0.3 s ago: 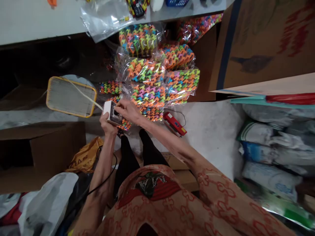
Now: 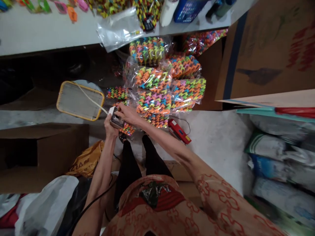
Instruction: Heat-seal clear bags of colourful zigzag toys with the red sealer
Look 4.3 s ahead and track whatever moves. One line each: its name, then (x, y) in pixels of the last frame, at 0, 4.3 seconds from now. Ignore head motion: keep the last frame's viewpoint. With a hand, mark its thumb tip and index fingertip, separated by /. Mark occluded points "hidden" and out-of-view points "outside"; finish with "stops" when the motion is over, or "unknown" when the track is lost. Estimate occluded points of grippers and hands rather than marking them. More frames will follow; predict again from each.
left hand: (108, 111)/(112, 111) (169, 131)/(168, 128)

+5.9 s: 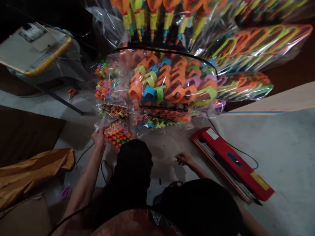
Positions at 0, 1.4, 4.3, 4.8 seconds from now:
red heat sealer: (231, 164) (233, 151) (260, 132) (260, 132)
clear bag of mostly orange zigzag toys: (117, 133) (204, 157) hidden hidden
left hand: (104, 122)/(105, 128) (219, 162)/(194, 150) unknown
right hand: (173, 157)/(178, 155) (276, 166)/(288, 175) unknown

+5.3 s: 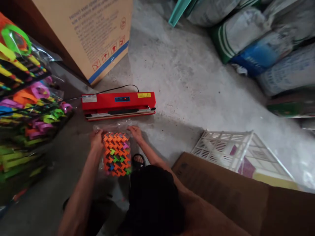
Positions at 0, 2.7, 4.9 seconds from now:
clear bag of mostly orange zigzag toys: (117, 153) (176, 131) (176, 131)
right hand: (126, 126)/(129, 131) (126, 114)/(127, 116) unknown

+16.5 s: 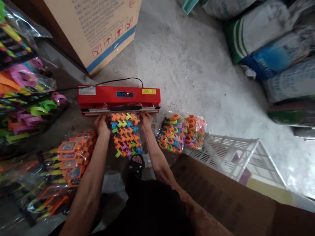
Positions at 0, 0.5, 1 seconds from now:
right hand: (140, 114)/(142, 115) (127, 110)/(128, 111) (127, 110)/(129, 111)

